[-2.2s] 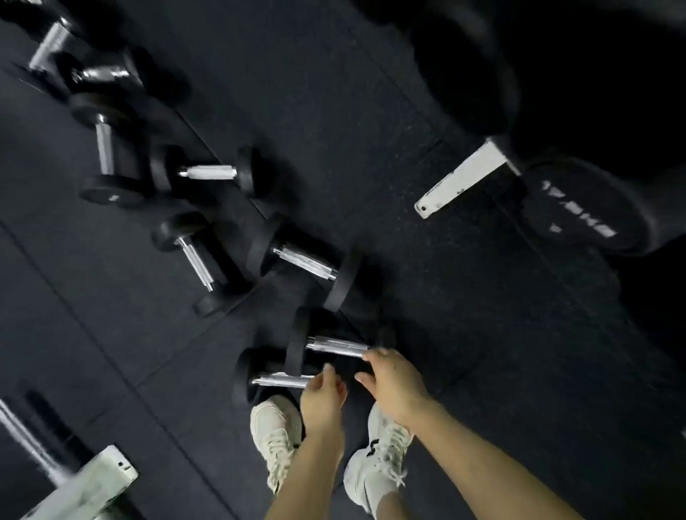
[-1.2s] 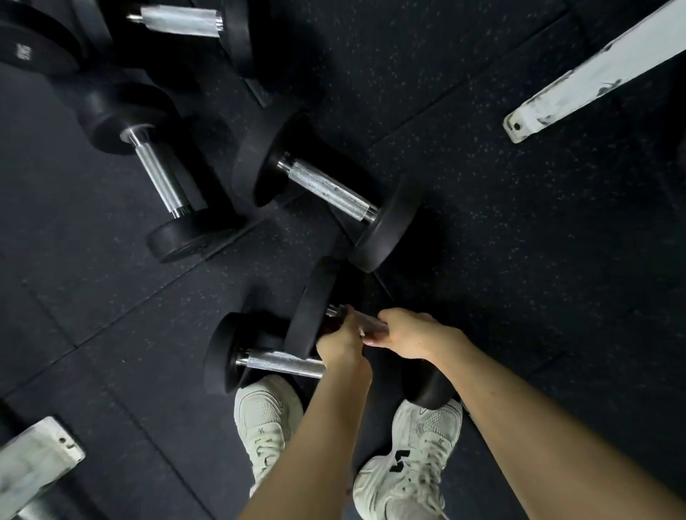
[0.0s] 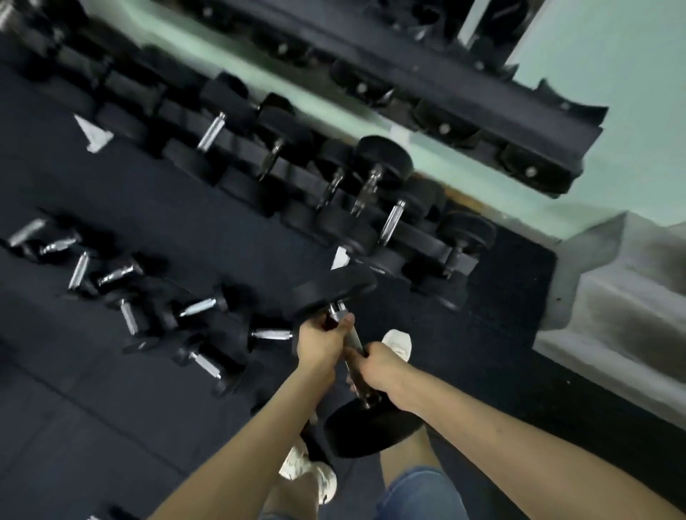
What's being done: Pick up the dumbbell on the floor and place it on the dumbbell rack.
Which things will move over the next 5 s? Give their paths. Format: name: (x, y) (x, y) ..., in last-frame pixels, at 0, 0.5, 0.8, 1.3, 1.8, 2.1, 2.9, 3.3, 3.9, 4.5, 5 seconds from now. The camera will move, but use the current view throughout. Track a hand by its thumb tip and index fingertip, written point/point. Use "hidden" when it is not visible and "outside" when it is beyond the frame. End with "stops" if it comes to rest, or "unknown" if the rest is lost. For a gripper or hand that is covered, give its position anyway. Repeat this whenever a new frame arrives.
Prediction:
large black dumbbell: (355, 356) (461, 200) (520, 135) (587, 110) (580, 115) (581, 115) (574, 117) (576, 116) stops
left hand: (350, 314)/(346, 319) (464, 165)/(461, 164) (527, 107)/(522, 104) (602, 89)/(602, 81) (606, 92)/(598, 90) (595, 95)/(596, 88) (592, 91)/(583, 94) (586, 95)/(579, 96) (484, 107)/(466, 116) (266, 417)/(268, 422) (270, 427)/(278, 433)
right hand: (339, 343)/(345, 364) (451, 189)/(447, 215) (515, 123)/(508, 146) (582, 102)/(564, 124) (568, 113)/(554, 129) (569, 112)/(559, 126) (568, 106)/(555, 126) (568, 102)/(562, 124) (525, 93)/(530, 91) (327, 389)/(333, 380) (289, 407)/(297, 398)

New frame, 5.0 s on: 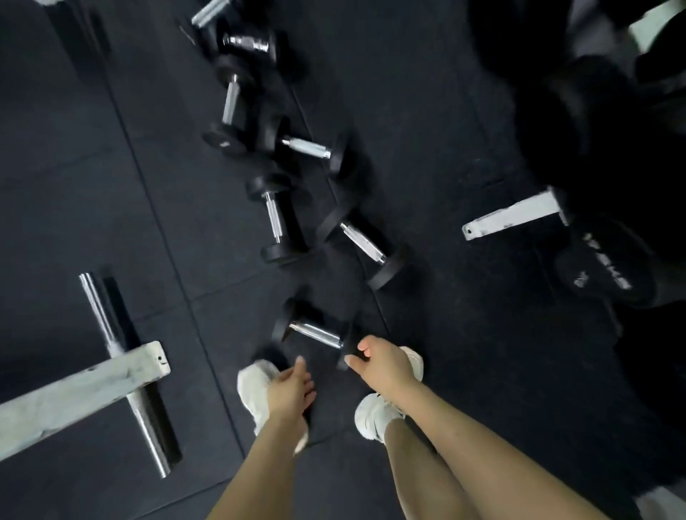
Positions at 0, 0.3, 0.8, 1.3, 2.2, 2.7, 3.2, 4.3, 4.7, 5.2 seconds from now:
small black dumbbell: (316, 333) (316, 333) (316, 332) (367, 335) hidden hidden outside hidden hidden hidden
left hand: (304, 357)/(307, 369) (309, 329)/(312, 341) (307, 317)/(309, 319) (363, 297)/(365, 304) unknown
right hand: (345, 358)/(359, 351) (325, 326)/(336, 312) (313, 341)/(329, 342) (352, 344)/(371, 367) unknown

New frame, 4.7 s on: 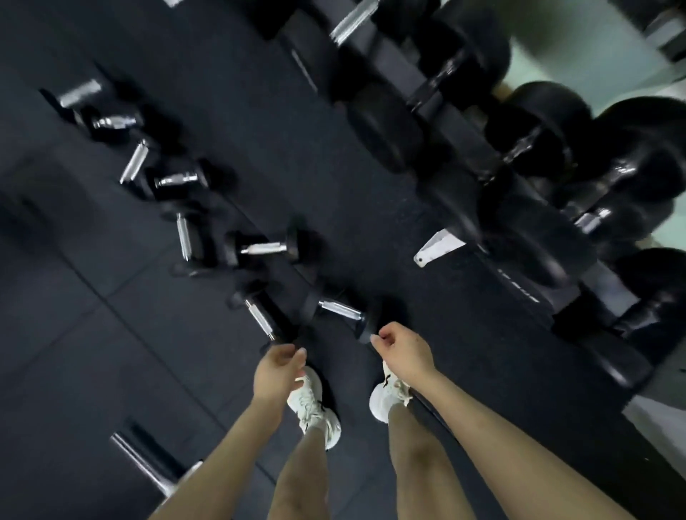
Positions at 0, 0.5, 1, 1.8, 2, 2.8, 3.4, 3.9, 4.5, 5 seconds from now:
large black dumbbell: (341, 310) (341, 310) (339, 309) (360, 344) (376, 355) outside outside outside outside outside
left hand: (303, 353)/(297, 353) (328, 315)/(332, 325) (326, 296)/(334, 307) (353, 317)/(352, 322) (375, 315)/(374, 321) outside outside outside outside outside
right hand: (371, 334)/(376, 337) (345, 312)/(354, 301) (336, 316)/(350, 311) (350, 348)/(358, 356) (365, 358)/(374, 368) outside outside outside outside outside

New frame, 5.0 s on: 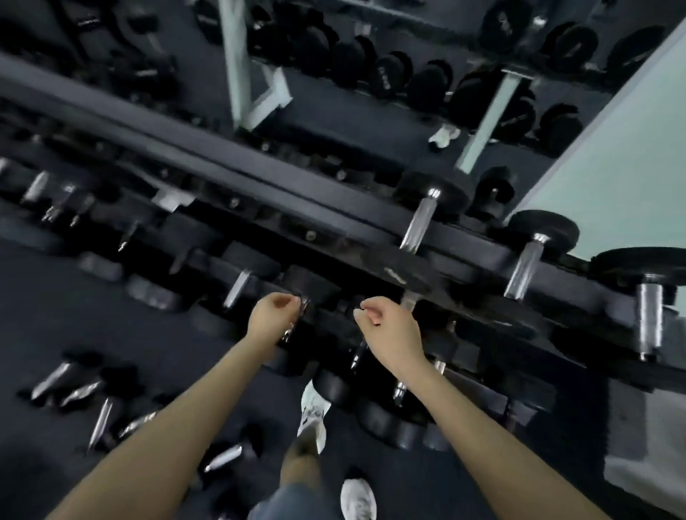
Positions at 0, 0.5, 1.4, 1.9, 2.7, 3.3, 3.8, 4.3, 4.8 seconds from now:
small black dumbbell: outside outside outside outside outside (256, 442) (322, 285) (310, 200) (321, 194)
left hand: (299, 303)/(301, 308) outside outside outside outside/(219, 514) (267, 413)/(274, 402) (332, 258)/(332, 255) (321, 182)/(322, 185) (331, 176)/(332, 175)
right hand: (356, 310)/(358, 303) outside/(268, 518) outside outside outside (236, 474)/(244, 470) (304, 303)/(309, 307) (294, 211)/(299, 216) (308, 202)/(315, 208)

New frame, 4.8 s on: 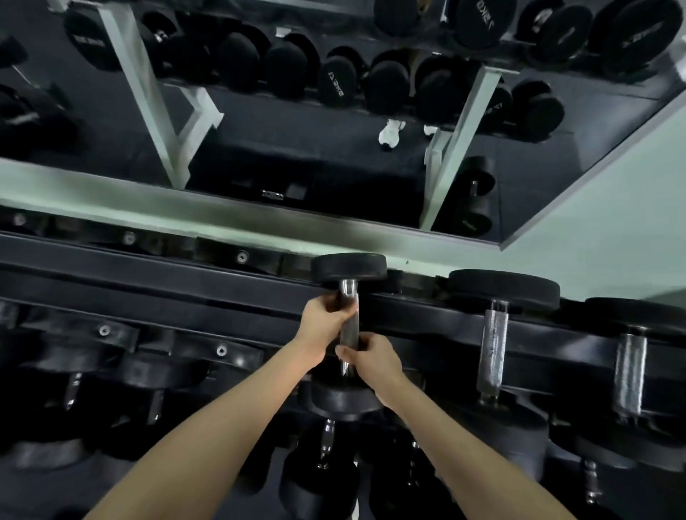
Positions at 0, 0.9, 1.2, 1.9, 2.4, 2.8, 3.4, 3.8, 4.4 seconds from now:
small black dumbbell: outside outside outside outside outside outside outside outside (141, 473)
left hand: (357, 303)/(354, 297) (289, 490)/(275, 473) outside outside outside outside outside outside (135, 451)/(121, 466)
right hand: (335, 346)/(341, 342) outside/(387, 480) outside outside outside outside outside outside outside/(141, 513)

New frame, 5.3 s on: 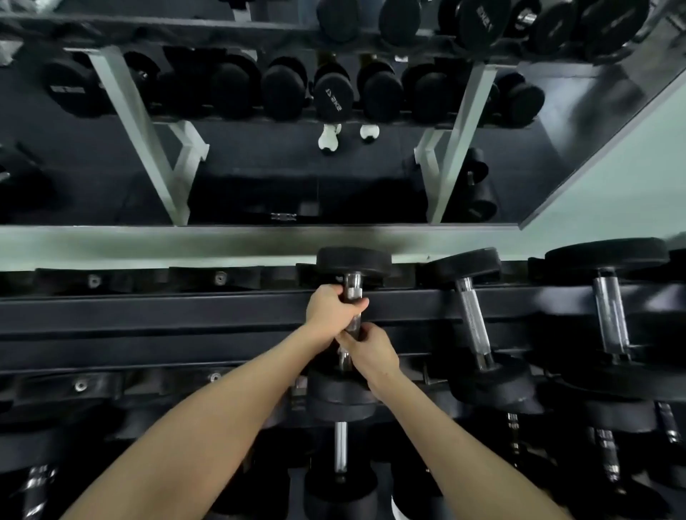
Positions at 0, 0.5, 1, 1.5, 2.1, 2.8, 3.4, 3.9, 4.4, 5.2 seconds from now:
small black dumbbell: outside outside outside outside outside outside outside outside outside (190, 342)
left hand: (368, 300)/(359, 296) (361, 298)/(346, 297) outside outside outside outside outside outside outside (186, 296)/(195, 302)
right hand: (335, 328)/(344, 334) (343, 325)/(363, 323) outside/(361, 471) outside outside outside outside outside outside (164, 361)/(185, 354)

